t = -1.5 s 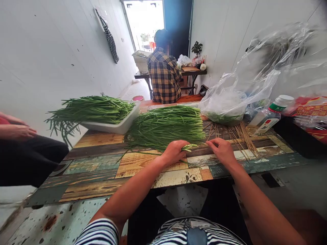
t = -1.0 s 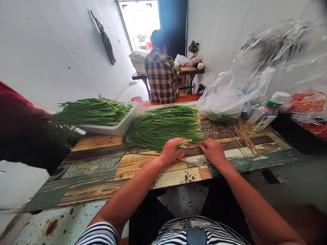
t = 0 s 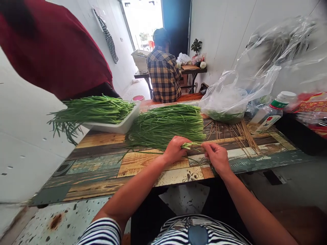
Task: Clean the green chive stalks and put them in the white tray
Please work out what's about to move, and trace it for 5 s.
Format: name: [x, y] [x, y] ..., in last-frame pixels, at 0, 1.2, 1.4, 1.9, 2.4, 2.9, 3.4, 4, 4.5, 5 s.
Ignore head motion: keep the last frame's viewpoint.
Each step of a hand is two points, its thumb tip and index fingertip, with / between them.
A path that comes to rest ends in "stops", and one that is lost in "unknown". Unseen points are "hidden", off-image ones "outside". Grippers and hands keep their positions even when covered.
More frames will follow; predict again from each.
left hand: [189, 146]/[193, 145] [189, 143]/[191, 143] [189, 142]/[190, 140] [191, 146]/[194, 144] [188, 140]/[190, 138] [188, 143]/[192, 143] [191, 142]/[189, 144] [188, 140]/[189, 141] [189, 152]/[194, 150] [188, 151]/[194, 147]
right hand: [203, 144]/[200, 146] [203, 141]/[203, 145] [201, 143]/[200, 146] [199, 144]/[197, 146] [199, 146]/[198, 148] [202, 140]/[200, 143] [194, 142]/[193, 141] [194, 146]/[192, 148] [202, 149]/[204, 154] [205, 144]/[204, 148]

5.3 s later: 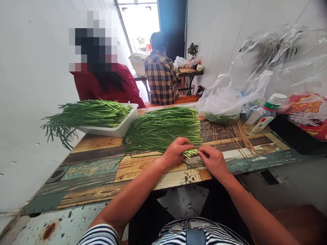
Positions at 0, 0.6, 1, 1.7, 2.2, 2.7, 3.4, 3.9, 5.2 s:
bunch of green chive stalks: [165, 147] [164, 148] [164, 148] [151, 140] [165, 145] [164, 147] [163, 147] [164, 149] [164, 146]
left hand: [186, 151]/[195, 147] [190, 154]/[193, 151] [185, 153]/[194, 152] [171, 141]/[176, 135] [188, 149]/[193, 142] [189, 151]/[192, 149] [182, 150]/[190, 145] [185, 154]/[193, 151] [186, 152]/[193, 149]
right hand: [199, 151]/[196, 153] [195, 147]/[189, 145] [195, 149]/[188, 148] [206, 140]/[206, 139] [197, 146]/[195, 145] [197, 150]/[195, 150] [203, 149]/[201, 149] [198, 152]/[196, 154] [201, 139]/[199, 140]

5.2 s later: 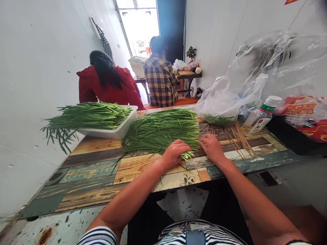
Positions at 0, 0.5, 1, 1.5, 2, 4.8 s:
bunch of green chive stalks: [163, 148] [163, 148] [163, 148] [163, 147] [162, 147] [137, 136]
left hand: [185, 153]/[192, 151] [187, 152]/[191, 150] [182, 154]/[190, 150] [187, 152]/[191, 146] [184, 149]/[189, 146] [161, 132]/[162, 129]
right hand: [200, 140]/[198, 141] [194, 152]/[191, 154] [202, 142]/[200, 144] [195, 149]/[194, 150] [202, 151]/[207, 159] [185, 140]/[182, 129]

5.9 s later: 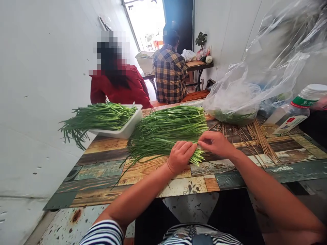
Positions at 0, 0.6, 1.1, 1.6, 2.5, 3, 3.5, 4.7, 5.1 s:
bunch of green chive stalks: [167, 148] [165, 148] [167, 149] [165, 148] [160, 146] [160, 146] [163, 147] stops
left hand: [194, 153]/[197, 146] [192, 152]/[194, 145] [193, 151]/[193, 148] [193, 152]/[193, 145] [182, 141]/[185, 138] [181, 140]/[184, 136] [185, 149]/[191, 144] [185, 147]/[190, 143] [186, 148]/[192, 143]
right hand: [200, 143]/[201, 146] [197, 145]/[195, 145] [203, 146]/[203, 148] [197, 145]/[196, 147] [208, 138]/[212, 142] [201, 153]/[200, 154] [202, 148]/[200, 150] [210, 145]/[211, 146] [202, 144]/[203, 147]

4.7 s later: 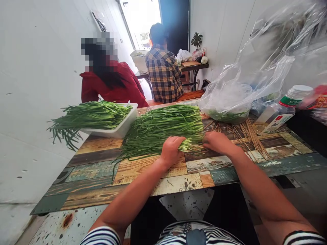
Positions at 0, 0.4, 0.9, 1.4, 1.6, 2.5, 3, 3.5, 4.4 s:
bunch of green chive stalks: [159, 146] [160, 146] [161, 146] [158, 145] [158, 145] [162, 146] [155, 144] [141, 139] [151, 142]
left hand: [181, 146]/[186, 141] [182, 146]/[188, 141] [184, 148]/[190, 145] [180, 143]/[184, 138] [179, 141]/[182, 137] [187, 147]/[192, 144] [181, 133]/[183, 134] [163, 133]/[165, 127] [173, 137]/[176, 133]
right hand: [205, 143]/[206, 144] [198, 142]/[199, 145] [195, 143]/[195, 145] [202, 139]/[206, 141] [204, 140]/[205, 143] [195, 142]/[194, 143] [196, 141]/[194, 141] [191, 144]/[193, 145] [190, 143]/[191, 145]

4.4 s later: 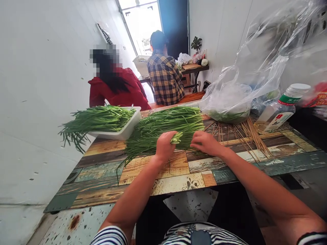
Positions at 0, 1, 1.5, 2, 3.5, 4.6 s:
bunch of green chive stalks: [154, 143] [158, 146] stops
left hand: [175, 138]/[178, 134] [180, 143]/[184, 142] [183, 143]/[185, 143] [183, 144]/[184, 143] [183, 144]/[188, 143] [182, 143]/[188, 138]
right hand: [192, 143]/[193, 146] [193, 142]/[191, 143] [191, 143]/[191, 143] [203, 138]/[203, 139] [195, 135]/[196, 138] [193, 140]/[195, 142]

